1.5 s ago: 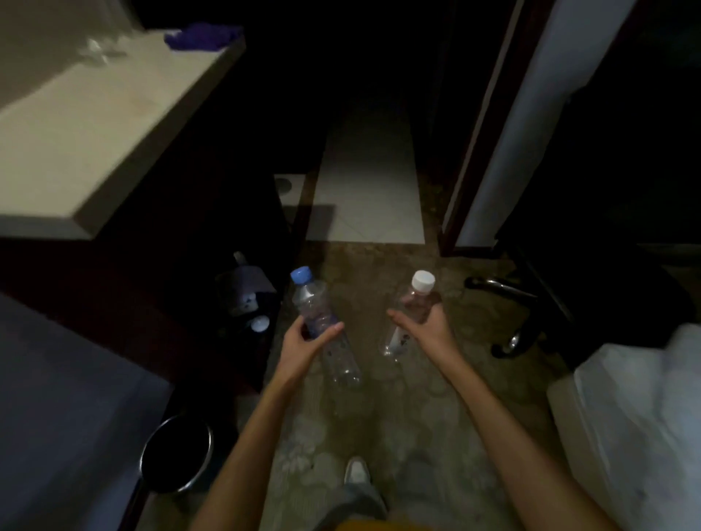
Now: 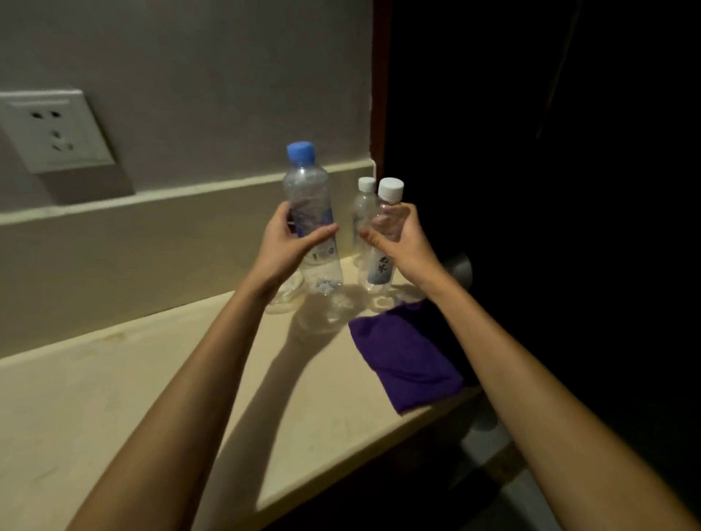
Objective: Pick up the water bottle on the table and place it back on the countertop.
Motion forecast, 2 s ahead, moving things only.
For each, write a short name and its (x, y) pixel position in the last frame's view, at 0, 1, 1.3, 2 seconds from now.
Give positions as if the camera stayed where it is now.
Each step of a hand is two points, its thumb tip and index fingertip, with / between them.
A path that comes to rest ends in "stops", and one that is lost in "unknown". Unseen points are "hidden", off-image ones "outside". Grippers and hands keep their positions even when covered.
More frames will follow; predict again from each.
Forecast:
small clear bottle with white cap: (383, 237) (348, 228) (343, 229) (349, 229)
left hand: (336, 229)/(314, 204) (325, 231)/(290, 217) (324, 243)/(287, 218) (315, 242)/(279, 218)
right hand: (357, 228)/(383, 214) (322, 231)/(351, 207) (319, 228)/(351, 202) (340, 212)/(369, 185)

